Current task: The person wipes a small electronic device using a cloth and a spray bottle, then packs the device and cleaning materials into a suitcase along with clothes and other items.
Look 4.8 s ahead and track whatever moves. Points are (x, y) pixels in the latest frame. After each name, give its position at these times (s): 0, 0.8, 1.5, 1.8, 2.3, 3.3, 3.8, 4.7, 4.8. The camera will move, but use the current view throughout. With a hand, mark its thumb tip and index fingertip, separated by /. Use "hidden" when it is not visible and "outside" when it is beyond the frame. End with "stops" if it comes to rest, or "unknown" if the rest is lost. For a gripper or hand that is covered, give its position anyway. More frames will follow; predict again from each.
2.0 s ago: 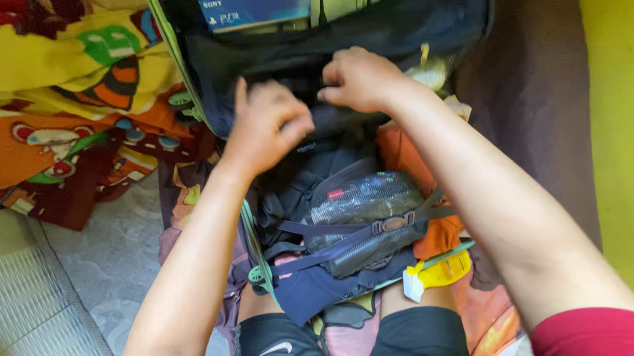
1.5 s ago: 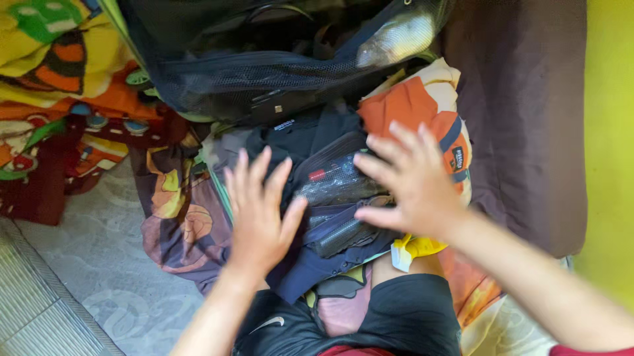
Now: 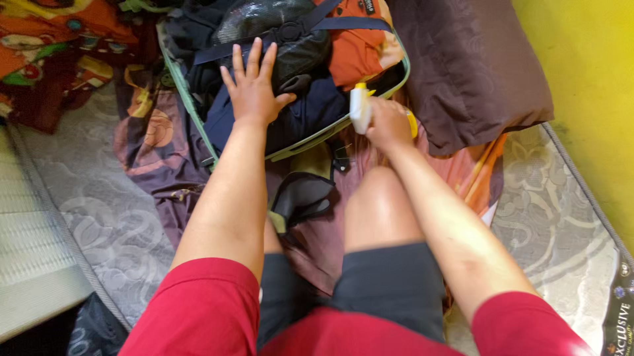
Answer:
yellow Pledge spray bottle: (381, 115) (376, 237) (364, 272) (363, 265) (357, 284) (353, 294) (361, 321) (349, 300) (351, 301)
left hand: (293, 100)/(273, 44) (306, 127)/(327, 108) (332, 215)/(341, 199) (331, 215)/(330, 205) (337, 239)/(328, 230) (341, 258)/(331, 242) (355, 297)/(356, 270) (330, 242)/(325, 219) (332, 247)/(329, 220)
right hand: (370, 120)/(366, 99) (364, 209)/(363, 182) (359, 235)/(342, 209) (357, 232)/(339, 202) (363, 243)/(339, 223) (361, 263)/(345, 248) (346, 262)/(339, 250) (333, 254)/(330, 244) (338, 257)/(330, 245)

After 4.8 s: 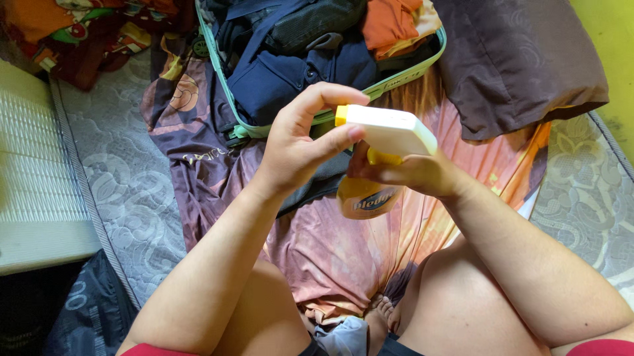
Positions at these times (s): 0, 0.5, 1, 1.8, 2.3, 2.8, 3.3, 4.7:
yellow Pledge spray bottle: (378, 163) (383, 164) (463, 130) (459, 128) (457, 147) (426, 160) (409, 162) (414, 165)
green and grey cloth: (319, 184) (319, 184) (335, 163) (315, 240) stops
black intercom device with wire clip: hidden hidden hidden (335, 152) (333, 140) (345, 147) (355, 157) (361, 147)
left hand: (359, 128)/(358, 103) (359, 127)/(358, 108) (332, 183)/(337, 171) (348, 170)/(321, 139) (311, 137)/(356, 120) (318, 126)/(370, 128) (335, 136)/(381, 142) (367, 165)/(346, 117)
right hand: (362, 174)/(354, 160) (383, 171)/(370, 130) (454, 109)/(455, 83) (444, 115)/(449, 82) (443, 154)/(435, 118) (420, 189)/(407, 154) (403, 193)/(387, 159) (423, 183)/(407, 151)

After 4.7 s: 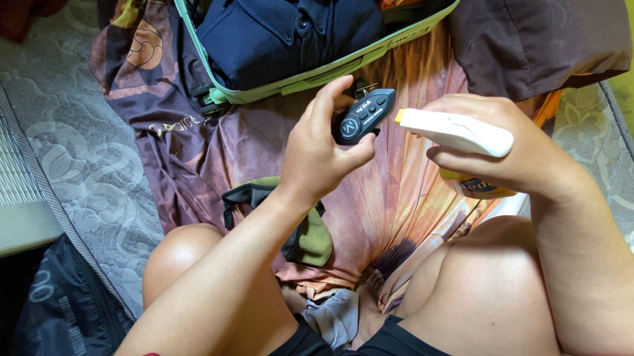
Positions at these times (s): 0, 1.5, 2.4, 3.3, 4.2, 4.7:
yellow Pledge spray bottle: (468, 153) (453, 38) (470, 26) stops
green and grey cloth: (297, 229) (297, 229) (313, 185) (394, 138) (439, 121) (452, 199)
black intercom device with wire clip: (364, 116) (301, 65) (306, 69) (344, 96) (331, 97) (364, 98)
left hand: (370, 137)/(347, 76) (278, 64)/(305, 67) (274, 66)/(328, 44) (317, 83)/(356, 79) (285, 64)/(367, 74) (349, 125)/(363, 66)
right hand: (436, 160)/(419, 121) (460, 14)/outside (342, 177)/(343, 161) (377, 131)/(388, 112) (477, 93)/(474, 87) (402, 149)/(416, 120)

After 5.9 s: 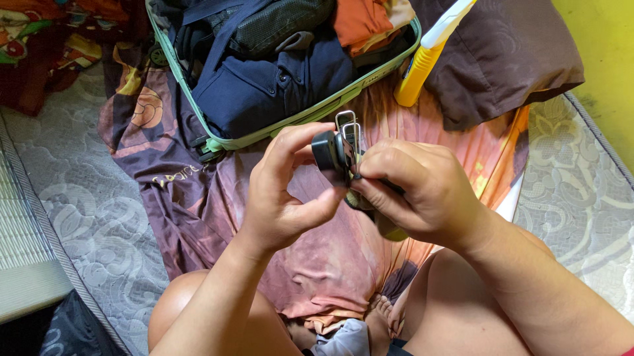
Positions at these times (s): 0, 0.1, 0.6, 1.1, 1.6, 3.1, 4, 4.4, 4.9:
green and grey cloth: (381, 213) (382, 218) (413, 181) (364, 144) (386, 152) (376, 192) (348, 157) (407, 149) (365, 97)
black intercom device with wire clip: (336, 156) (334, 155) (334, 153) (316, 148) (311, 143) (298, 146) (315, 163) (331, 167) hidden
left hand: (343, 188)/(327, 129) (345, 188)/(328, 127) (337, 184)/(322, 125) (348, 174)/(307, 139) (334, 168)/(285, 137) (292, 164)/(288, 126) (336, 183)/(293, 154) (349, 193)/(308, 159) (332, 174)/(318, 126)
right hand: (356, 186)/(366, 174) (357, 183)/(366, 174) (453, 150)/(470, 119) (356, 179)/(351, 164) (392, 156)/(411, 146) (419, 190)/(412, 166) (367, 201)/(354, 177) (460, 125)/(447, 117) (313, 189)/(302, 167)

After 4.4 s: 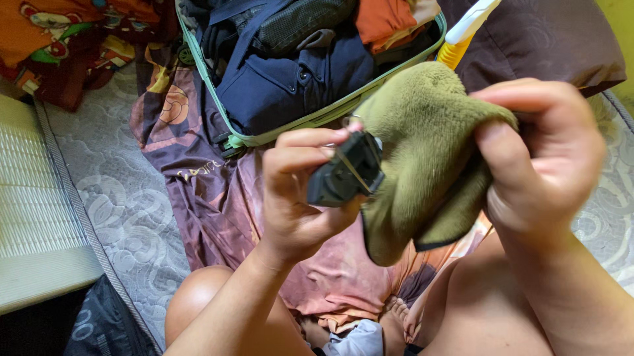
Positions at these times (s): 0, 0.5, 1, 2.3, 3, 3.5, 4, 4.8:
green and grey cloth: (426, 153) (384, 98) (345, 138) (415, 124) (388, 148) (391, 220) (378, 157) (334, 163)
black intercom device with wire clip: (346, 170) hidden hidden (321, 152) (342, 162) (306, 134) (319, 154) (305, 164)
left hand: (364, 196)/(322, 162) (348, 176)/(335, 126) (349, 171)/(334, 123) (318, 183)/(304, 119) (351, 193)/(329, 133) (309, 163)/(287, 113) (332, 180)/(312, 136) (347, 194)/(309, 130)
right hand: (484, 129)/(471, 120) (328, 191)/(317, 170) (333, 183)/(324, 148) (433, 154)/(421, 160) (403, 167)/(399, 121) (404, 249)/(392, 204) (394, 117)/(386, 100) (356, 194)/(341, 177)

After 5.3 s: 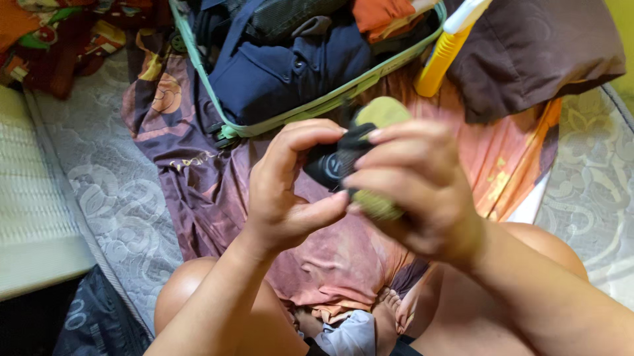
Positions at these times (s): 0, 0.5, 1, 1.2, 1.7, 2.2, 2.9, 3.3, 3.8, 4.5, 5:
green and grey cloth: (374, 158) (375, 187) (356, 183) (359, 144) (365, 209) (382, 180) (372, 205) (373, 183) (376, 201) (379, 192) (400, 158)
black intercom device with wire clip: (332, 166) (336, 177) (324, 175) (318, 158) (332, 163) (334, 160) (338, 166) (324, 152) (332, 176) (321, 172) (337, 189)
left hand: (352, 190)/(328, 136) (353, 198)/(338, 144) (358, 195)/(321, 101) (356, 190)/(312, 94) (352, 193)/(327, 102) (345, 193)/(313, 103) (348, 201)/(325, 104) (319, 157)/(321, 100) (311, 143)/(351, 126) (304, 135)/(344, 126) (355, 197)/(367, 174)
right hand: (358, 201)/(368, 177) (360, 189)/(363, 175) (340, 185)/(339, 159) (339, 202)/(333, 177) (358, 179)/(360, 166) (377, 178)/(380, 158) (364, 190)/(367, 167) (387, 162)/(373, 142) (369, 198)/(369, 168) (394, 183)/(390, 162) (423, 127)/(425, 87)

